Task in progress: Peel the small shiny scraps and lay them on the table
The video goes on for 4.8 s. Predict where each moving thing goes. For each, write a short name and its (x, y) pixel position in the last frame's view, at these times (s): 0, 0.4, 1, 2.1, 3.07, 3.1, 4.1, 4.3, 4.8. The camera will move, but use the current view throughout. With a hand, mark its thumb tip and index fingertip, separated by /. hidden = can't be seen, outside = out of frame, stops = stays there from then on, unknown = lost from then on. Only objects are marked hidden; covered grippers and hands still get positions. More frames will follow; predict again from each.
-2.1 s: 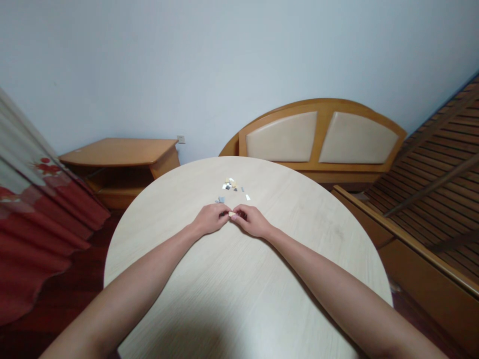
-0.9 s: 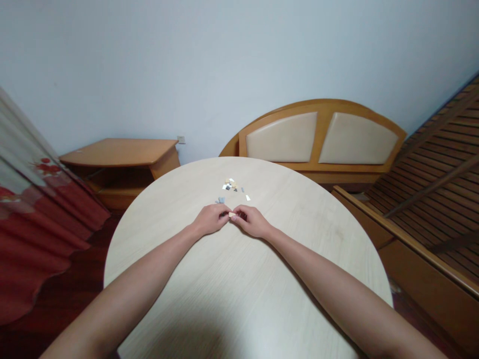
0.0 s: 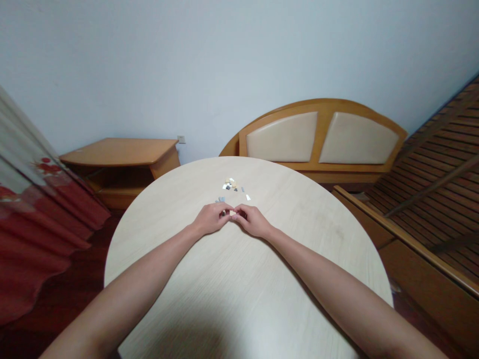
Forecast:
small shiny gold scrap: (232, 212) (232, 212) (231, 217) (226, 219) (232, 218) (232, 218) (254, 212) stops
left hand: (232, 216)/(234, 213) (234, 215)/(235, 214) (228, 216)/(227, 219) (223, 222)/(221, 225) (231, 220)/(227, 224) (231, 220)/(226, 224) (230, 221)/(230, 222) (230, 220)/(230, 222) (215, 202)/(216, 204)
right hand: (231, 216)/(232, 217) (233, 214)/(235, 217) (234, 216)/(233, 216) (231, 223)/(230, 217) (234, 220)/(233, 220) (234, 220)/(233, 221) (255, 210)/(255, 214) (257, 202)/(256, 206) (256, 203)/(255, 208)

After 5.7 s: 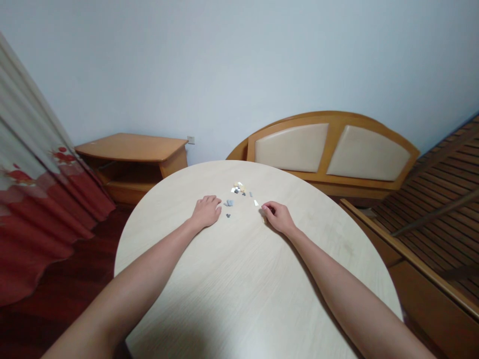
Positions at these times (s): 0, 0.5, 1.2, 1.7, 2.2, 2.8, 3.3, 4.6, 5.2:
small shiny pale strip: hidden hidden (238, 191) (242, 189) (243, 211) stops
left hand: (220, 207)/(221, 202) (220, 207)/(221, 202) (221, 208)/(222, 203) (227, 207)/(228, 198) (241, 216)/(241, 215) stops
right hand: (263, 207)/(261, 210) (253, 199)/(251, 199) (241, 195)/(237, 193) (245, 194)/(240, 190) (244, 215)/(240, 211) (246, 215)/(242, 218) (243, 214)/(241, 216) stops

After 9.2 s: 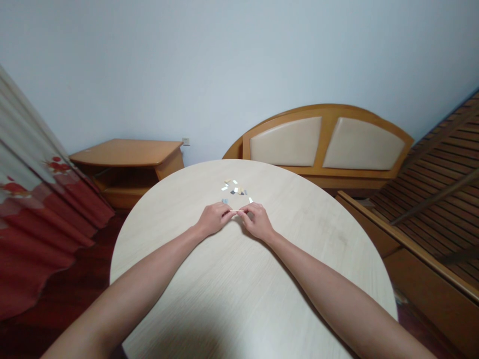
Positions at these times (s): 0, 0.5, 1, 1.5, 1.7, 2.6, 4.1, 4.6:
small shiny pale strip: (237, 211) (237, 213) (236, 211) (235, 210) (235, 210) (235, 210) (258, 204) (262, 211)
left hand: (235, 212)/(231, 217) (235, 212)/(232, 217) (233, 210)/(233, 215) (230, 209)/(233, 214) (230, 209)/(233, 214) (233, 211)/(234, 211) (228, 207)/(232, 207) (223, 204)/(227, 204)
right hand: (238, 212)/(238, 216) (240, 212)/(241, 217) (238, 210)/(237, 213) (238, 210)/(235, 212) (238, 210)/(235, 211) (238, 212)/(237, 210) (259, 205)/(256, 204) (266, 209)/(264, 214)

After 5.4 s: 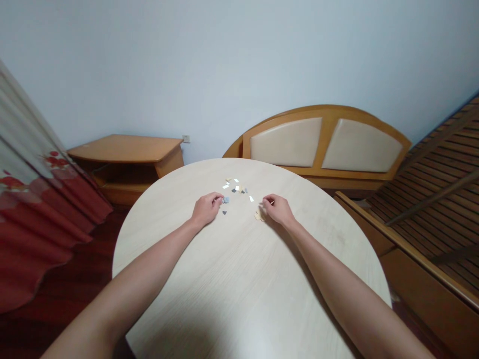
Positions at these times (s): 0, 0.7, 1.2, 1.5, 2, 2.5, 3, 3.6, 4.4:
small shiny white scrap: hidden hidden hidden hidden hidden hidden (231, 185) (229, 184) (235, 207)
left hand: (220, 199)/(223, 199) (218, 199)/(222, 199) (218, 199)/(222, 199) (218, 199)/(223, 199) (219, 199)/(222, 200) (219, 199)/(222, 200) (218, 199)/(222, 200) (218, 198)/(222, 199) (234, 209)/(233, 213)
right hand: (265, 200)/(261, 202) (235, 191)/(236, 187) (226, 187)/(235, 179) (218, 184)/(224, 178) (227, 181)/(228, 182) (230, 187)/(228, 186) (231, 188)/(233, 185) (231, 183)/(230, 184) (239, 209)/(235, 206)

